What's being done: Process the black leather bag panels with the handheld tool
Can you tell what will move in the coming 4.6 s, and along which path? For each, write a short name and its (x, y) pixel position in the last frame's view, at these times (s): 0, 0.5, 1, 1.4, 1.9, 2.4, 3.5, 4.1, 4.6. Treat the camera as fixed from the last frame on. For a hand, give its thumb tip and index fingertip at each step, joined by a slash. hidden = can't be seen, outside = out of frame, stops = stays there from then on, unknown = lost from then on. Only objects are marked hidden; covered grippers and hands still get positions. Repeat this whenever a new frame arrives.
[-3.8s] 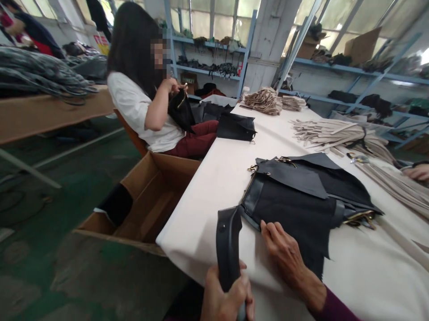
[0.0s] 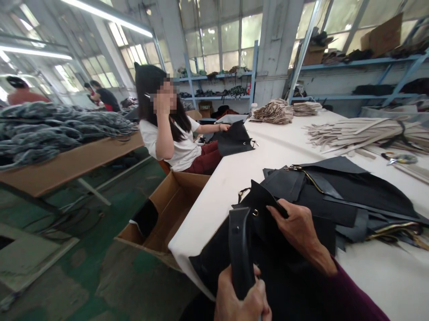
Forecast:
black handheld vacuum nozzle tool: (241, 262) (234, 259) (220, 263) (220, 263) (249, 258) (230, 250) (248, 270) (244, 268) (212, 273)
black leather bag panel with gold zipper: (271, 259) (269, 247) (290, 187) (283, 211) (283, 216) stops
left hand: (265, 273)/(254, 270) (254, 264)/(248, 263) (238, 271)/(236, 271) (237, 269)/(236, 271) (263, 260)/(260, 266) (245, 249)/(242, 252) (263, 268)/(260, 278) (259, 264)/(255, 272) (226, 272)/(229, 284)
right hand: (270, 206)/(282, 218) (278, 200)/(283, 207) (277, 201)/(273, 202) (266, 233)/(257, 238) (270, 248)/(265, 251) (273, 247)/(270, 258) (275, 248)/(269, 253) (273, 250)/(266, 246) (265, 258)/(246, 242)

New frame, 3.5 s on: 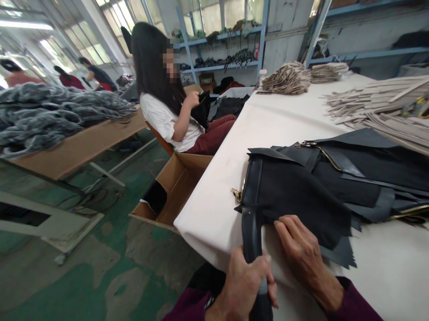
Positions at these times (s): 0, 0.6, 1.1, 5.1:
black handheld vacuum nozzle tool: (252, 250) (248, 248) (215, 252) hidden
black leather bag panel with gold zipper: (296, 198) (296, 198) (296, 198) (283, 204)
left hand: (269, 249)/(265, 257) (265, 245)/(260, 252) (229, 252)/(233, 262) (242, 209)/(238, 213)
right hand: (282, 228)/(275, 232) (281, 231)/(272, 226) (270, 236)/(251, 222) unknown

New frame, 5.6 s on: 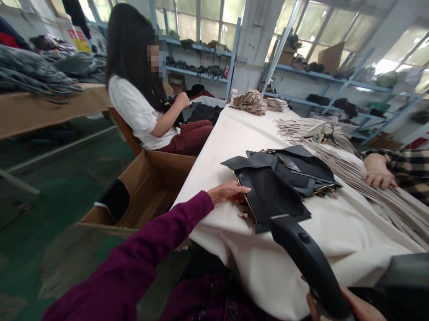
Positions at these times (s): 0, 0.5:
left hand: (253, 191)/(249, 198) (255, 195)/(251, 206)

